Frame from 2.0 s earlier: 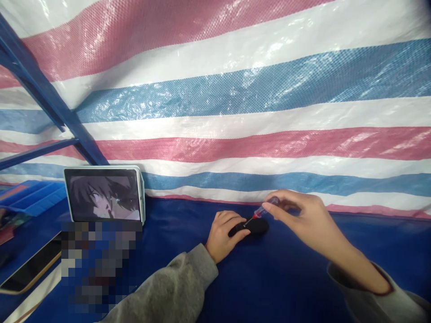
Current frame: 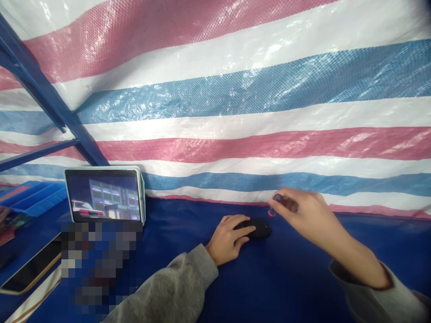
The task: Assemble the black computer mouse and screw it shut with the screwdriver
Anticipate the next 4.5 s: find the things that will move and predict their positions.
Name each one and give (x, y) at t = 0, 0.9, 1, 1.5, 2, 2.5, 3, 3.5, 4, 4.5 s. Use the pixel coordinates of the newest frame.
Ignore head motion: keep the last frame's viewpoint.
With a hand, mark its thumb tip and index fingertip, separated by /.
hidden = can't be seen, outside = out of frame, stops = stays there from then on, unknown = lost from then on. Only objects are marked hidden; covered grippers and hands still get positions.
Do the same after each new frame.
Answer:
small red and blue screwdriver: (273, 211) (274, 217) (274, 218) (275, 219) (273, 218) (276, 218) stops
right hand: (272, 201)/(277, 208) (271, 204)/(274, 210) (277, 207)/(273, 209) (270, 204)/(271, 209) (274, 204)/(268, 204) (271, 202)/(272, 205) (277, 206)/(272, 206) (279, 206)/(273, 209) stops

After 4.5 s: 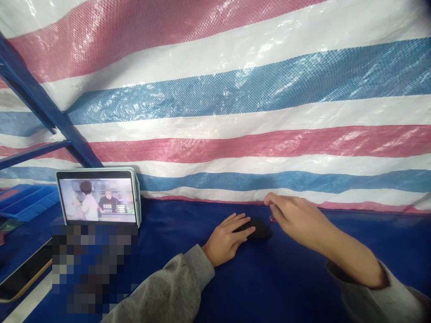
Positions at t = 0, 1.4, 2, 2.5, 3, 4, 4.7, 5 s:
right hand: (274, 205)/(269, 209) (265, 205)/(268, 208) (266, 202)/(271, 208) (270, 203)/(271, 209) (266, 203)/(269, 209) (267, 204)/(271, 209) (274, 206)/(268, 210) (268, 205)/(267, 208)

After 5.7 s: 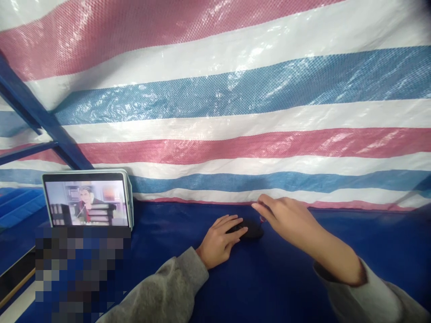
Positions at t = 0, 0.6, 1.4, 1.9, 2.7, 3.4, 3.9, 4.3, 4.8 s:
right hand: (258, 204)/(263, 208) (259, 203)/(263, 208) (263, 201)/(251, 192) (267, 211)/(249, 199) (271, 212)/(250, 200) (264, 210)/(250, 203) (260, 206)/(250, 200) (263, 207)/(250, 201) (268, 207)/(264, 204)

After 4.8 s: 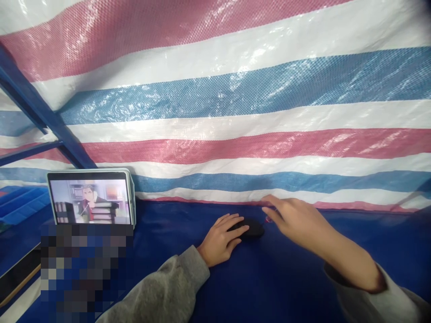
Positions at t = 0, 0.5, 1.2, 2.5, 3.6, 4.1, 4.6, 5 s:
small red and blue screwdriver: (269, 218) (258, 260) (250, 264) stops
left hand: (238, 239)/(251, 228) (237, 233)/(244, 217) (234, 226)/(239, 221) (234, 229)/(238, 233) (231, 229)/(237, 230) (232, 229)/(239, 227) (241, 239)/(244, 225) (241, 236)/(243, 220)
right hand: (269, 206)/(265, 204) (269, 256)/(262, 259) (252, 239)/(249, 223) (252, 240)/(250, 223) (252, 241)/(250, 223) (252, 241)/(250, 224) (253, 237)/(251, 222) (254, 233)/(252, 222)

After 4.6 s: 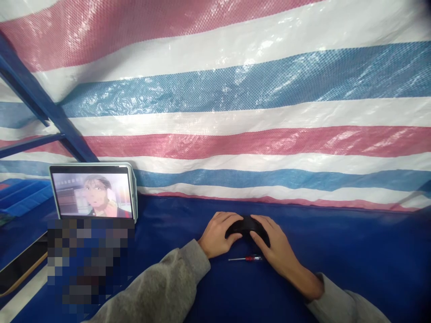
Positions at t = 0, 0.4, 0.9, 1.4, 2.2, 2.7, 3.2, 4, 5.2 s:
small red and blue screwdriver: (250, 258) (250, 258) (252, 260) (264, 210) (265, 212) (267, 212) (265, 213) stops
right hand: (253, 233)/(251, 218) (255, 228)/(252, 218) (272, 258)/(265, 258) (268, 204)/(267, 210) (268, 206)/(267, 212) (271, 206)/(270, 211) (262, 201)/(266, 207) (270, 208)/(254, 202) (268, 206)/(253, 203)

